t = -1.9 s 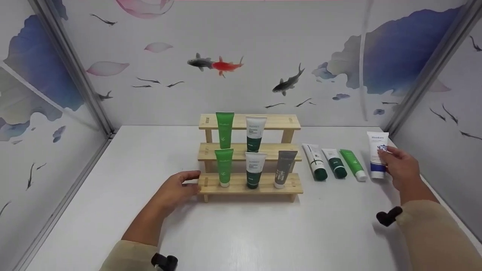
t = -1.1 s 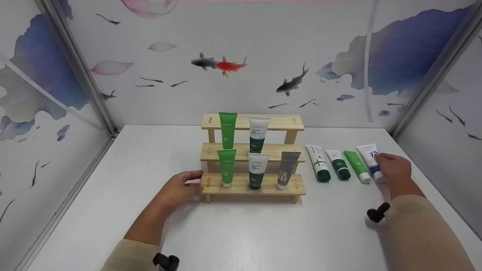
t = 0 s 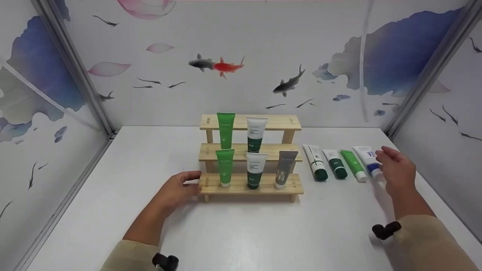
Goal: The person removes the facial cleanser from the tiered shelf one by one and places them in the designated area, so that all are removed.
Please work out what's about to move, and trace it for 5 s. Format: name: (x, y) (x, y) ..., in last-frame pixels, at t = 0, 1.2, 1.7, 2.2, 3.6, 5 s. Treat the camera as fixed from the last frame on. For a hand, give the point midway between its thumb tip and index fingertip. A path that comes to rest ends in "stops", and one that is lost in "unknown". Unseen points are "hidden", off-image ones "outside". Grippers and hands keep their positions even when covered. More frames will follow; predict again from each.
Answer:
tall white and dark green tube: (256, 135) (256, 135) (256, 135) (256, 135) (256, 135) (323, 147)
right hand: (381, 149) (329, 144) (311, 141) (291, 128) (266, 126) (335, 136)

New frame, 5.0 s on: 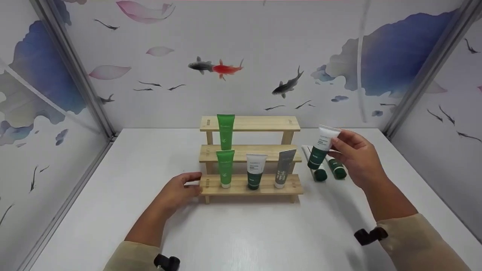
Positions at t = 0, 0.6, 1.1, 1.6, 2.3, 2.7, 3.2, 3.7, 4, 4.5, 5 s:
tall white and dark green tube: (322, 148) (337, 165) (336, 180) (335, 193) (332, 201) (332, 201) (332, 202) (333, 202) (333, 203) (333, 207) (333, 207)
right hand: (334, 137) (348, 154) (346, 165) (341, 175) (335, 183) (335, 184) (337, 188) (338, 189) (338, 188) (335, 181) (314, 178)

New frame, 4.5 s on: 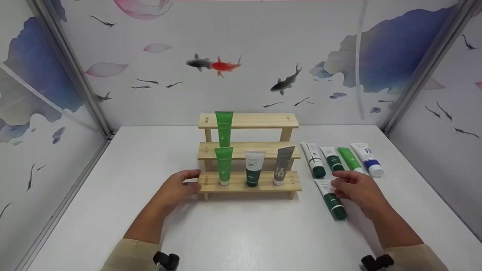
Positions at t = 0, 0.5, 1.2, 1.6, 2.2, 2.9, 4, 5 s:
bright green tube with white cap: (224, 131) (224, 131) (224, 131) (224, 131) (224, 131) (225, 131) (294, 120) (346, 159)
right hand: (333, 177) (313, 174) (279, 153) (261, 131) (241, 120) (232, 124) (302, 113) (353, 147)

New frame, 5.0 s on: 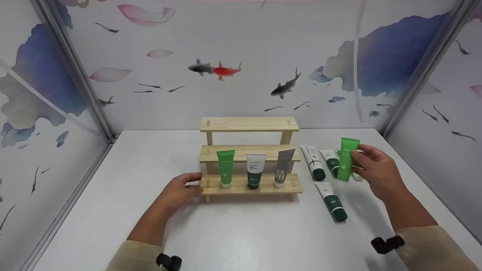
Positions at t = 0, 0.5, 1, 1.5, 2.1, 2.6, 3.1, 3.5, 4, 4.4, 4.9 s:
bright green tube with white cap: (346, 161) (350, 181) (351, 188) (351, 195) (349, 199) (349, 199) (349, 200) (348, 199) (351, 196) stops
right hand: (352, 150) (354, 166) (353, 173) (351, 179) (346, 184) (349, 185) (349, 185) (350, 184) (348, 174) (336, 168) (316, 167)

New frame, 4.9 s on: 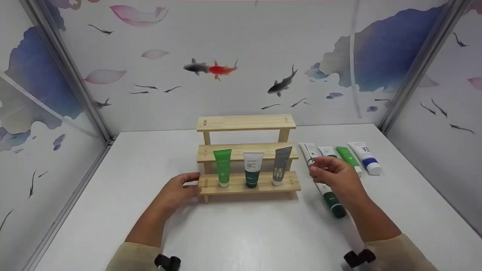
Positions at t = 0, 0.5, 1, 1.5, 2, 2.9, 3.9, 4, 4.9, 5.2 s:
gray tube with white cap: (280, 166) (280, 166) (280, 166) (280, 165) (283, 165) (321, 163) (358, 171) (361, 173) (365, 194) (364, 195)
right hand: (313, 164) (298, 163) (290, 163) (284, 165) (287, 164) (324, 159) (362, 167) (364, 169) (365, 184) (366, 186)

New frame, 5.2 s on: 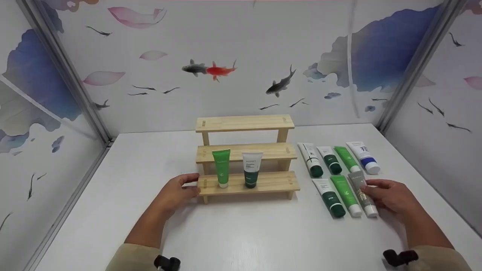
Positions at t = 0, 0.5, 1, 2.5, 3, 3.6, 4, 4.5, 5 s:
right hand: (365, 186) (364, 187) (367, 186) (308, 169) (288, 166) (271, 165) (265, 165) (260, 170) (257, 171)

